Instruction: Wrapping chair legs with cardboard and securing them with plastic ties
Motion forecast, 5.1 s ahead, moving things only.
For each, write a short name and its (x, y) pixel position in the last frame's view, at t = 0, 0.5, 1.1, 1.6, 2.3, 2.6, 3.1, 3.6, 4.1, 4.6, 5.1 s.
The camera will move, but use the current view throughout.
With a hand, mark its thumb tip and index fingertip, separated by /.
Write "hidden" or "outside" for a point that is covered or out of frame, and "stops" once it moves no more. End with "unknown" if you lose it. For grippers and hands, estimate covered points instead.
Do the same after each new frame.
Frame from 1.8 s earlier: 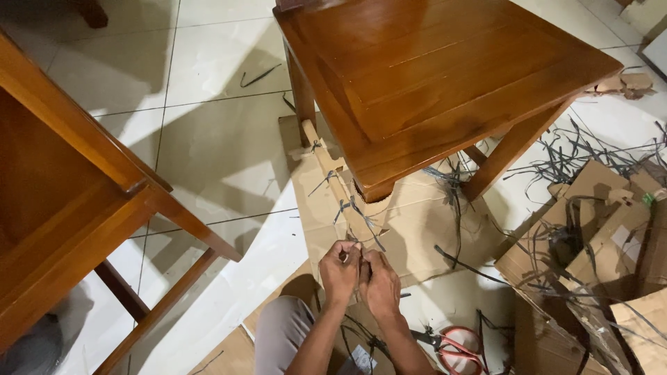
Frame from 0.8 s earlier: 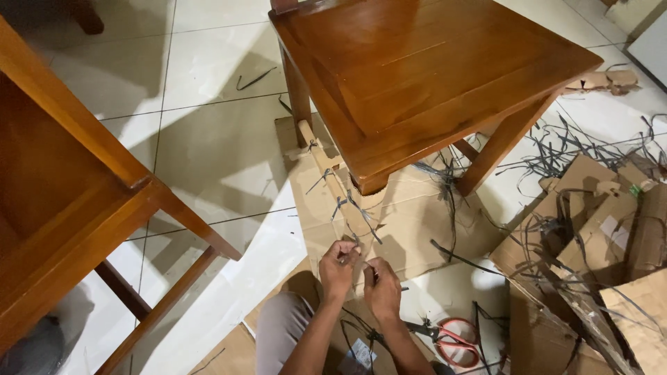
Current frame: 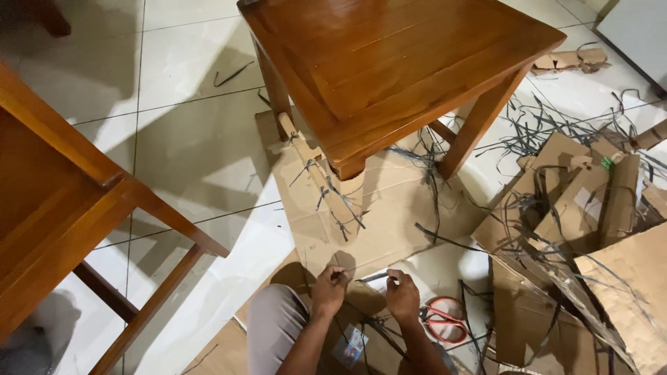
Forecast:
long thin black plastic tie: (436, 206) (436, 206) (436, 206) (437, 218) (371, 249) (363, 262) (376, 250) (369, 249) (361, 242) (349, 244) (350, 244)
left hand: (346, 277)/(344, 273) (356, 283)/(355, 277) (381, 291)/(380, 285) (381, 289)/(383, 284) (368, 268)/(370, 267) (359, 272)/(362, 272) (358, 289)/(359, 284) (343, 277)/(336, 258) (346, 257)/(333, 223) (340, 256)/(336, 223) (324, 233)/(329, 219)
right hand: (390, 282)/(389, 272) (380, 296)/(375, 281) (420, 275)/(422, 263) (425, 252)/(432, 239) (373, 287)/(370, 271) (369, 286)/(366, 283) (375, 265)/(369, 261) (377, 265)/(374, 255) (358, 252)/(363, 238) (339, 249)/(349, 245) (349, 259)/(352, 236)

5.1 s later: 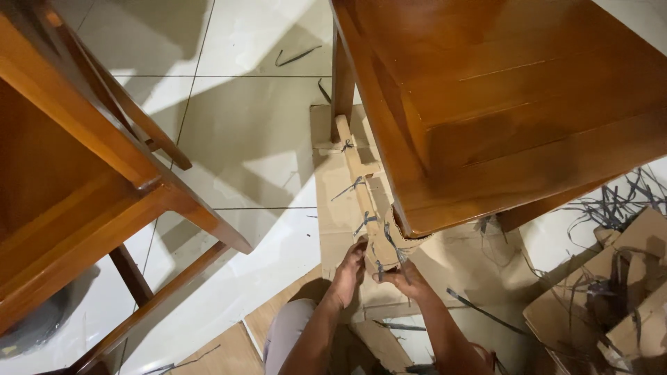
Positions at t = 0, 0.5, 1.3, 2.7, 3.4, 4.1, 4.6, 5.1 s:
long thin black plastic tie: (384, 272) (381, 274) (368, 256) (375, 266) (375, 257) (378, 258) (378, 279) (381, 281)
left hand: (359, 253)/(366, 237) (361, 249)/(364, 238) (364, 240)/(367, 245) (364, 260)/(366, 262) (360, 239)/(364, 244) (360, 245)/(362, 241) (367, 270)/(369, 268) (378, 277)/(381, 275)
right hand: (377, 283)/(384, 258) (388, 279)/(384, 254) (377, 289)/(376, 256) (397, 277)/(399, 271) (395, 261)/(397, 244) (399, 267)/(397, 268) (390, 281)/(386, 277) (384, 297)/(380, 287)

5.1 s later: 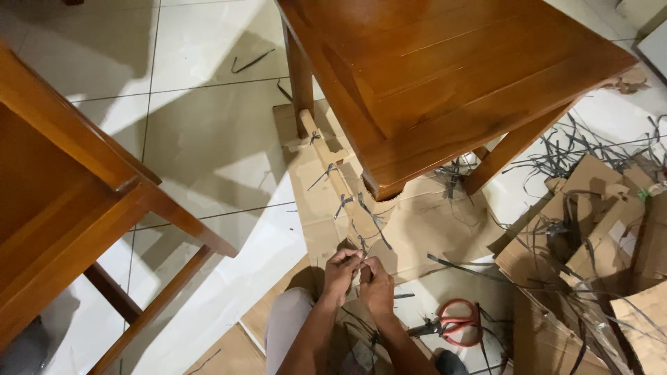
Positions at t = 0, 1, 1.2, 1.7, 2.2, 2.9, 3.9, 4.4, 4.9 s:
left hand: (360, 257)/(362, 254) (358, 266)/(355, 262) (355, 268)/(355, 265) (351, 268)/(352, 264) (346, 266)/(348, 264) (343, 255)/(352, 255) (349, 260)/(353, 261) (345, 251)/(350, 253) (347, 255)/(352, 257)
right hand: (369, 274)/(363, 265) (356, 259)/(357, 256) (359, 256)/(361, 256) (365, 262)/(364, 258) (363, 261)/(358, 254) (361, 263)/(358, 259) (363, 265)/(363, 261) (372, 262)/(371, 257) (370, 260)/(363, 257)

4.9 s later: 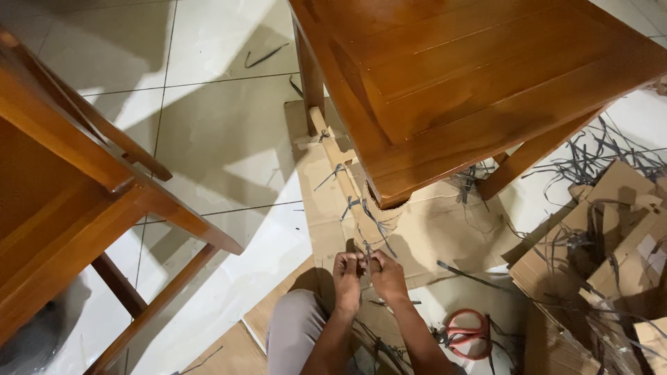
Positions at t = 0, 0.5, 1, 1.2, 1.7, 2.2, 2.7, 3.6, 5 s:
left hand: (352, 256)/(357, 258) (352, 259)/(354, 259) (347, 250)/(349, 251) (349, 252)/(351, 254) (362, 260)/(364, 264) (356, 264)/(359, 261) (364, 266)/(364, 267) stops

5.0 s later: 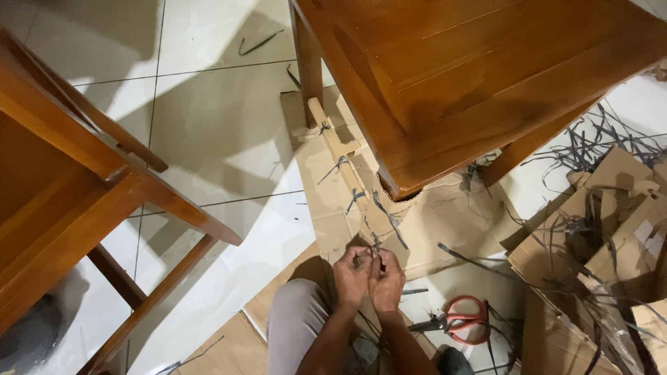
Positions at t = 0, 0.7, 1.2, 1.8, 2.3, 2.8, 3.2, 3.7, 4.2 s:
right hand: (376, 258)/(375, 250) (374, 259)/(375, 252) (373, 261)/(370, 251) (375, 256)/(370, 255) (376, 256)/(373, 256) (382, 263)/(380, 263) (378, 268)/(376, 269) (372, 270)/(370, 268) (370, 276)/(369, 279)

